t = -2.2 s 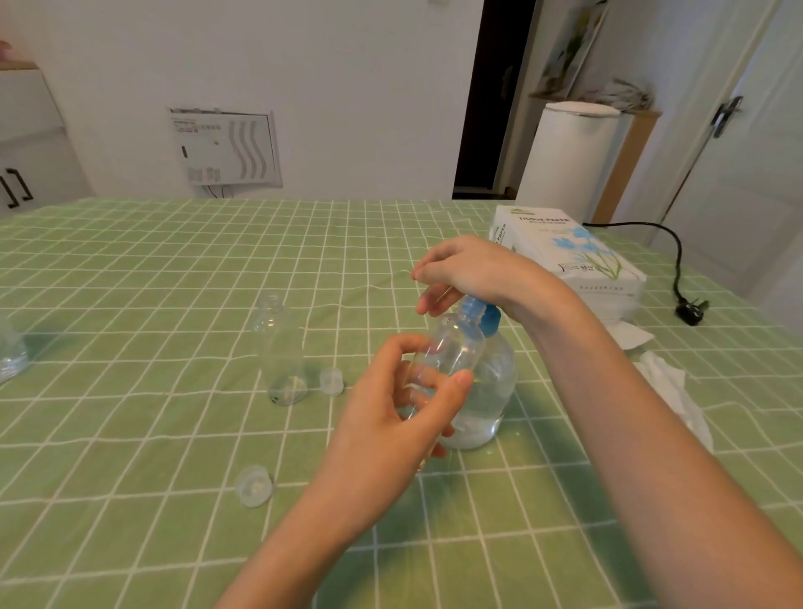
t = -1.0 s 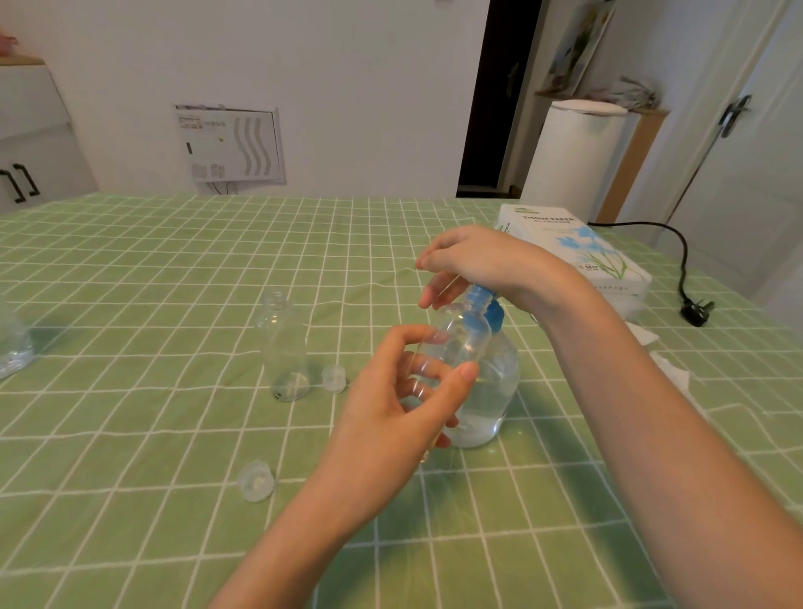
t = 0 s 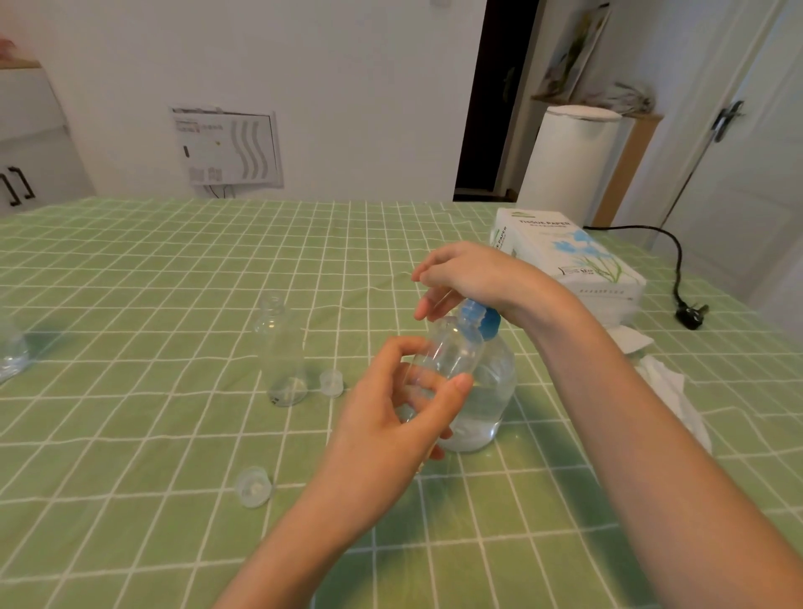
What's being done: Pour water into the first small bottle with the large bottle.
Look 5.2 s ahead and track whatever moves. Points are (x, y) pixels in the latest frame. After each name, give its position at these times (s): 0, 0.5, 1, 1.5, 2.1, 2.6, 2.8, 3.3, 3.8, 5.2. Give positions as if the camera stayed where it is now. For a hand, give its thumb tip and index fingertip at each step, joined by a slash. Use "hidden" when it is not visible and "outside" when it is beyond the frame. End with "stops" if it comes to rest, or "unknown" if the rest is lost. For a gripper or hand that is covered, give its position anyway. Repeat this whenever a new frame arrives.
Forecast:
right hand: (421, 277)/(409, 280) (416, 268)/(413, 273) (422, 267)/(415, 275) (420, 274)/(409, 280) (433, 212)/(423, 224) (411, 253)/(412, 278) (421, 260)/(422, 277) (419, 250)/(425, 262) (426, 273)/(422, 284) (419, 277)/(424, 280)

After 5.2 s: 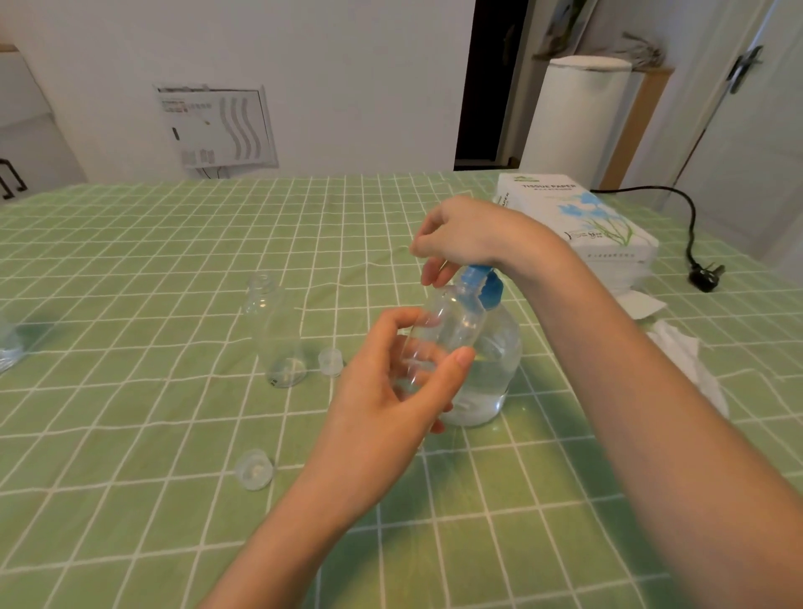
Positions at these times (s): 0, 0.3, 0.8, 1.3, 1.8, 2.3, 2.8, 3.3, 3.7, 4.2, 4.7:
right hand: (416, 248)/(422, 251) (410, 226)/(418, 235) (415, 243)/(421, 252) (415, 226)/(422, 236) (416, 224)/(421, 235) (412, 244)/(424, 251) (409, 229)/(410, 236) (409, 227)/(406, 234) (408, 231)/(406, 236) (404, 226)/(403, 232) (411, 242)/(407, 251)

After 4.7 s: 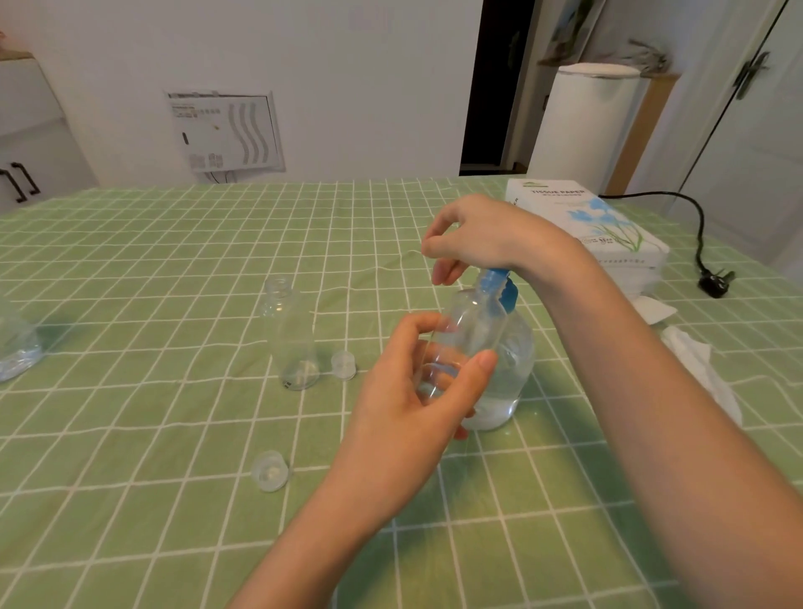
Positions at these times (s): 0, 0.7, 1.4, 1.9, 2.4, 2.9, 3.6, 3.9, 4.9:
right hand: (424, 247)/(421, 256) (427, 231)/(431, 243) (421, 238)/(424, 250) (432, 217)/(426, 229) (422, 233)/(427, 242) (426, 258)/(423, 267) (426, 252)/(421, 263) (429, 237)/(436, 244) (426, 244)/(432, 252)

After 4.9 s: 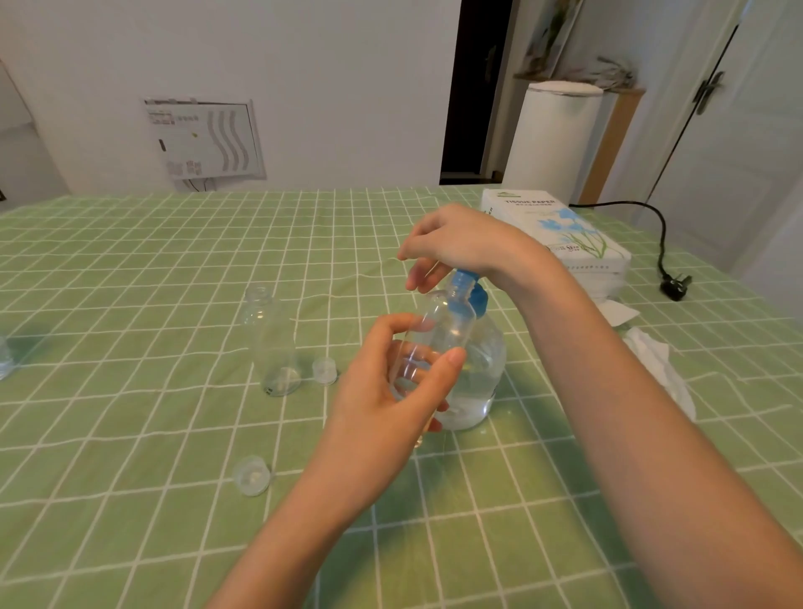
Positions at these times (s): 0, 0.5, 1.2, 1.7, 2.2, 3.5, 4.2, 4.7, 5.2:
right hand: (404, 252)/(409, 260) (402, 258)/(411, 262) (393, 265)/(399, 269) (399, 270)/(397, 271) (398, 252)/(400, 257) (402, 267)/(402, 272) (401, 258)/(411, 259) (401, 269)/(412, 269) (392, 249)/(391, 255)

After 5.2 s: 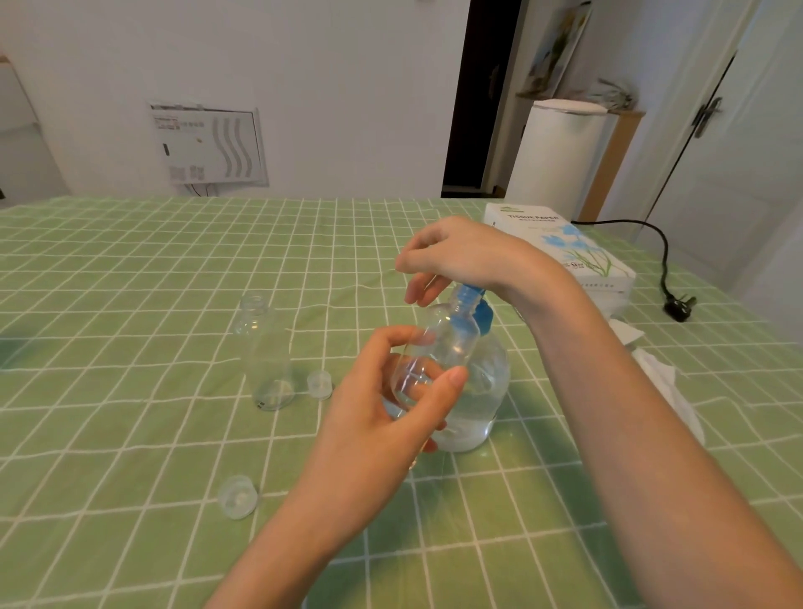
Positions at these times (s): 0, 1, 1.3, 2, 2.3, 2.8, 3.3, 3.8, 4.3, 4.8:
right hand: (394, 261)/(392, 267) (397, 277)/(393, 283) (395, 268)/(394, 275) (399, 273)/(397, 281) (396, 261)/(398, 271) (397, 270)/(395, 280) (400, 269)/(396, 277) (403, 240)/(400, 250) (392, 238)/(394, 267) (412, 271)/(395, 290)

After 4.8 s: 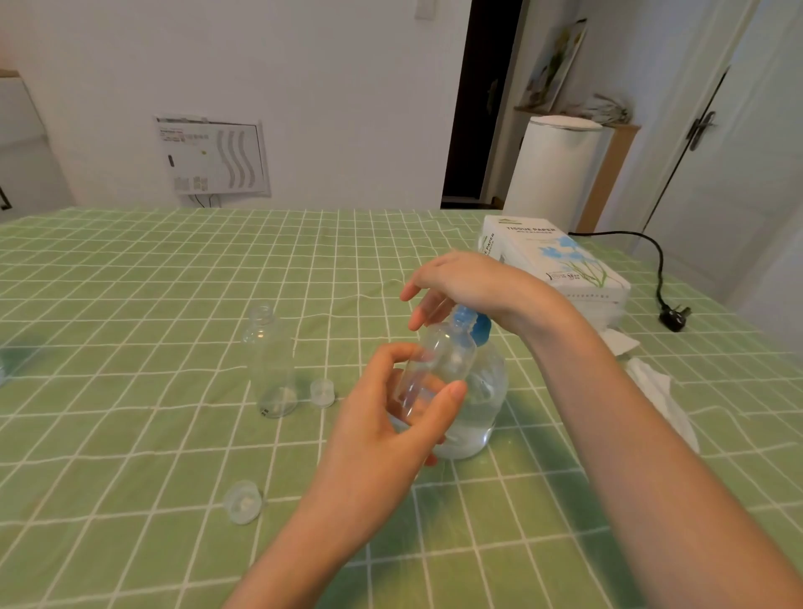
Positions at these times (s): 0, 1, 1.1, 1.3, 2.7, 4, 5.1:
right hand: (414, 282)/(397, 300) (408, 288)/(399, 309) (409, 280)/(400, 302) (406, 274)/(400, 293) (398, 290)/(395, 303) (398, 281)/(392, 294) (400, 287)/(388, 299)

